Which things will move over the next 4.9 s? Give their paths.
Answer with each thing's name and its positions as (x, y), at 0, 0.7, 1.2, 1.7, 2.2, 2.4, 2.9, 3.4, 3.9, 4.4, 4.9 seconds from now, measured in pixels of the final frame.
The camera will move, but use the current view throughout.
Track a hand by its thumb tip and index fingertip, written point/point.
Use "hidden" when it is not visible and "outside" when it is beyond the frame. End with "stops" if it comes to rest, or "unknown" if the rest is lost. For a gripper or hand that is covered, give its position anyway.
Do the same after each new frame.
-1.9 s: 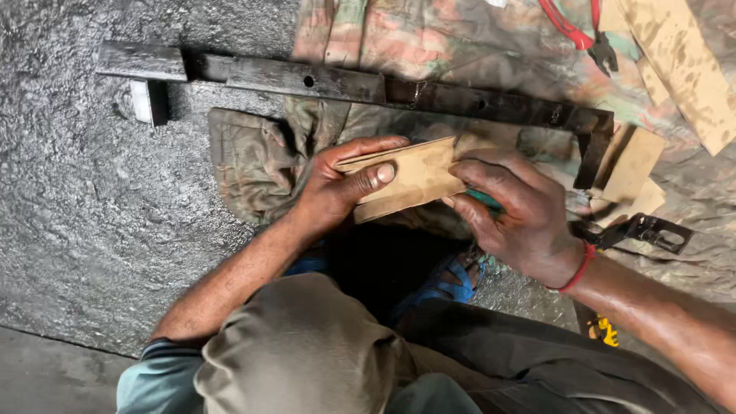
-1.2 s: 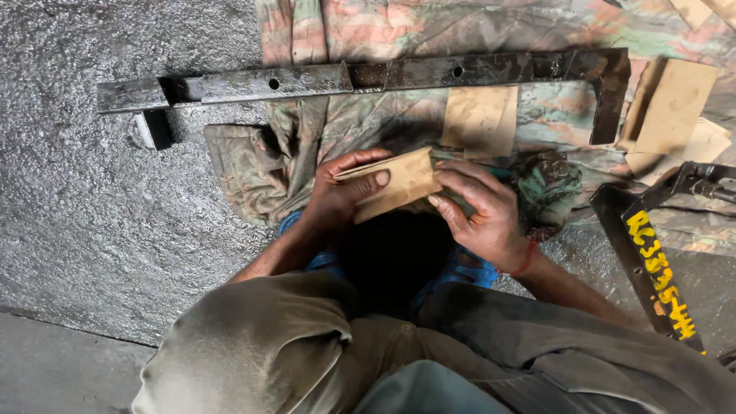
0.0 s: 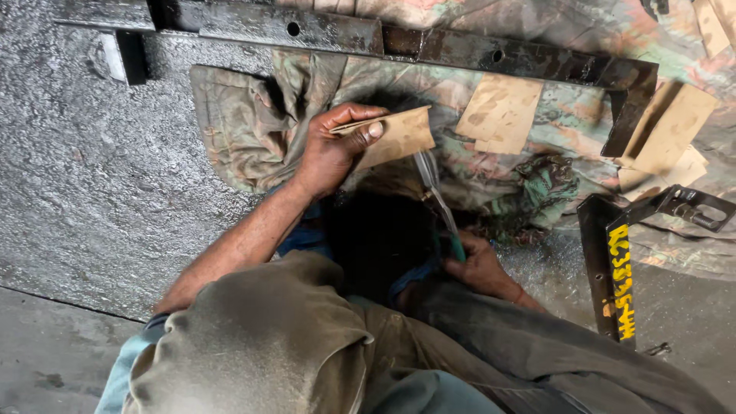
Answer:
slit, folded cardboard template: (393, 136) (431, 163) (440, 169) (435, 169) (435, 181) (435, 191) (411, 181) (397, 194) (313, 208) (322, 202) (226, 150)
tin snips with teal handles: (439, 205) (456, 221) (460, 226) (452, 222) (454, 220) (463, 221) (448, 205) (443, 209) (442, 227) (442, 199) (459, 199)
left hand: (380, 130)/(383, 117) (421, 152)/(423, 149) (431, 155)/(425, 159) (428, 161)/(424, 161) (427, 174)/(426, 171) (431, 181)/(423, 180) (405, 172)/(409, 167) (385, 185)/(393, 180) (308, 189)/(311, 167) (325, 185)/(326, 175) (226, 143)/(235, 137)
right hand: (443, 263)/(441, 254) (454, 270)/(451, 257) (461, 275)/(450, 254) (451, 267)/(448, 255) (453, 257)/(448, 246) (463, 266)/(454, 242) (455, 259)/(445, 237) (444, 259)/(430, 241) (467, 259)/(467, 250) (442, 227)/(464, 186) (559, 209)/(551, 178)

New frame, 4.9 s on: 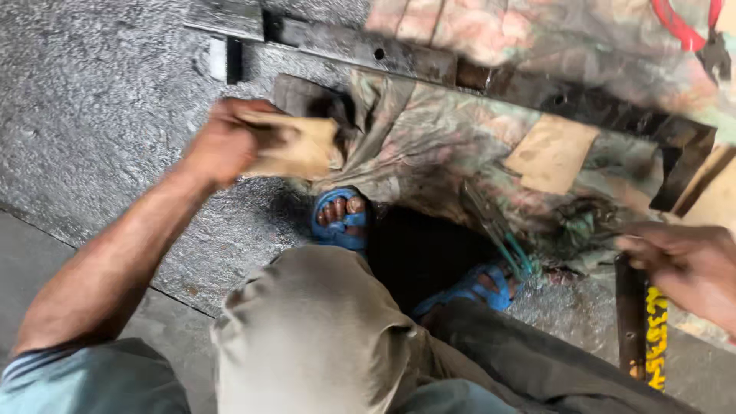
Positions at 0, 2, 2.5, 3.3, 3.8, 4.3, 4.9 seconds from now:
slit, folded cardboard template: (293, 146) (299, 60) (304, 67) (289, 50) (303, 69) (309, 76) (267, 63)
left hand: (294, 140)/(304, 136) (294, 66)/(281, 55) (298, 60)/(287, 53) (289, 57)/(285, 59) (303, 69)/(298, 74) (304, 82)/(299, 84) (270, 77)/(270, 66)

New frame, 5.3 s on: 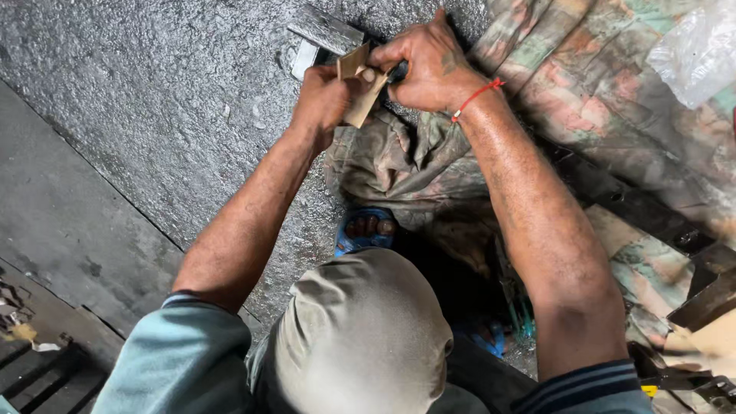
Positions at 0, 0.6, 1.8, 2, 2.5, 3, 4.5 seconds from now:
slit, folded cardboard template: (362, 85) (379, 96) (410, 47) (405, 56) (402, 57) (393, 69) (391, 64)
long black metal bar with holes: (552, 159) (552, 159) (508, 149) (498, 148) (505, 146) (491, 139) (540, 161)
left hand: (373, 73)/(374, 76) (382, 95)/(379, 109) (403, 53)/(378, 58) (401, 58)/(382, 61) (404, 54)/(381, 73) (391, 73)/(376, 76) (390, 55)/(378, 62)
right hand: (377, 84)/(357, 60) (402, 108)/(378, 47) (420, 74)/(403, 21) (413, 80)/(400, 21) (403, 84)/(388, 22) (404, 84)/(388, 26) (393, 63)/(378, 26)

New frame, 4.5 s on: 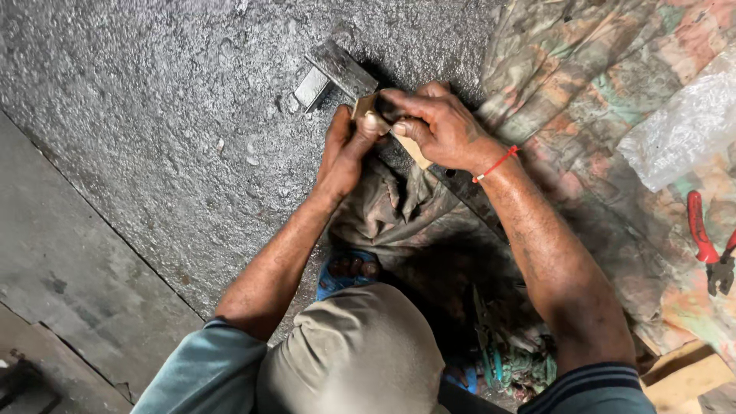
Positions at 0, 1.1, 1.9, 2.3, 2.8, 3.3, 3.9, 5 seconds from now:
slit, folded cardboard template: (385, 125) (370, 119) (409, 269) (455, 378) (449, 367) (437, 296) (402, 259) (440, 281)
left hand: (386, 120)/(373, 118) (355, 74)/(355, 117) (346, 289)/(395, 213) (395, 406)/(434, 339) (396, 360)/(422, 342) (417, 264)/(432, 254) (390, 207)/(402, 217) (419, 243)/(440, 216)
right hand: (388, 126)/(376, 89) (383, 123)/(363, 97) (451, 260)/(439, 238) (498, 370)/(483, 338) (494, 358)/(475, 323) (522, 327)/(466, 299) (473, 282)/(440, 255) (440, 323)/(509, 303)

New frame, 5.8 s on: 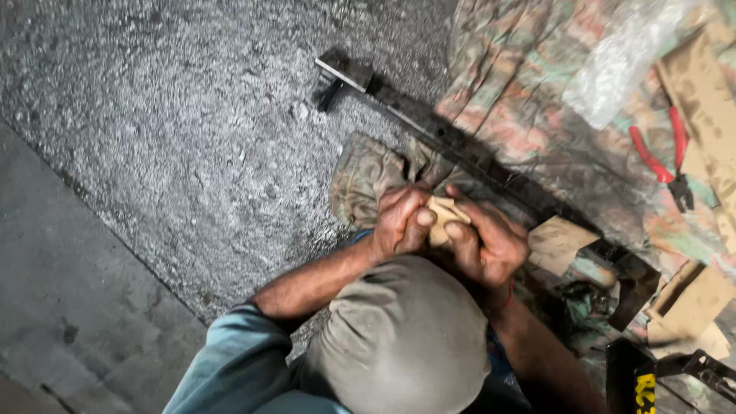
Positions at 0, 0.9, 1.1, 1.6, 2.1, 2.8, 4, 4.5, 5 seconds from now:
slit, folded cardboard template: (444, 219) (377, 115) (377, 123) (367, 119) (371, 109) (349, 101) (389, 130) stops
tin snips with teal handles: (506, 303) (506, 303) (506, 303) (506, 303) (506, 303) (506, 303) hidden (494, 305) (481, 318)
flat rectangular cardboard piece: (561, 243) (561, 243) (561, 243) (561, 243) (561, 243) (561, 243) (503, 267) (492, 239) (467, 223)
left hand: (426, 208)/(427, 205) (376, 91)/(375, 82) (384, 102)/(377, 90) (377, 95)/(382, 69) (383, 87)/(383, 64) (371, 76)/(370, 75) (482, 282)/(508, 261) (487, 237)/(494, 231) (465, 228)/(467, 223)
right hand: (446, 213)/(448, 201) (394, 103)/(397, 89) (393, 102)/(396, 95) (389, 111)/(388, 86) (573, 272)/(578, 227) (553, 277)/(599, 257) (530, 289)/(525, 291) (494, 340)/(510, 334) (475, 372)/(476, 354)

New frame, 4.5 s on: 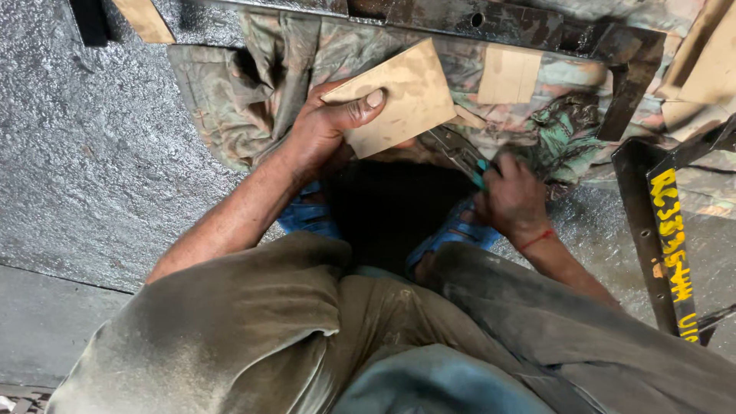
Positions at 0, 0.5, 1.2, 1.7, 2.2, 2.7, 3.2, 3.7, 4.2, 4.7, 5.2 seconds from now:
tin snips with teal handles: (466, 159) (458, 178) (443, 158) (434, 163) (434, 165) (461, 169) (476, 188) (461, 195) (463, 200) (458, 195) (465, 193)
flat rectangular cardboard piece: (393, 99) (372, 87) (378, 110) (378, 110) (378, 110) (378, 110) (383, 109) (409, 125) (417, 135) (422, 136) (427, 144)
left hand: (377, 102)/(396, 84) (370, 96)/(376, 84) (418, 132)/(433, 140) (430, 142)/(439, 155) (424, 138)/(437, 151) (441, 129)/(441, 107) (380, 115)/(382, 91) (421, 125)/(436, 116) (427, 139)/(442, 123) (433, 140)/(447, 125) (434, 146)/(436, 137)
right hand: (475, 198)/(489, 185) (466, 237)/(462, 219) (463, 199)/(479, 189) (440, 157)/(454, 152) (441, 156)/(462, 155) (457, 254)/(440, 241) (478, 255)/(460, 234) (470, 264)/(449, 243) (467, 264)/(449, 245) (463, 241)/(455, 222) (460, 238)/(449, 210)

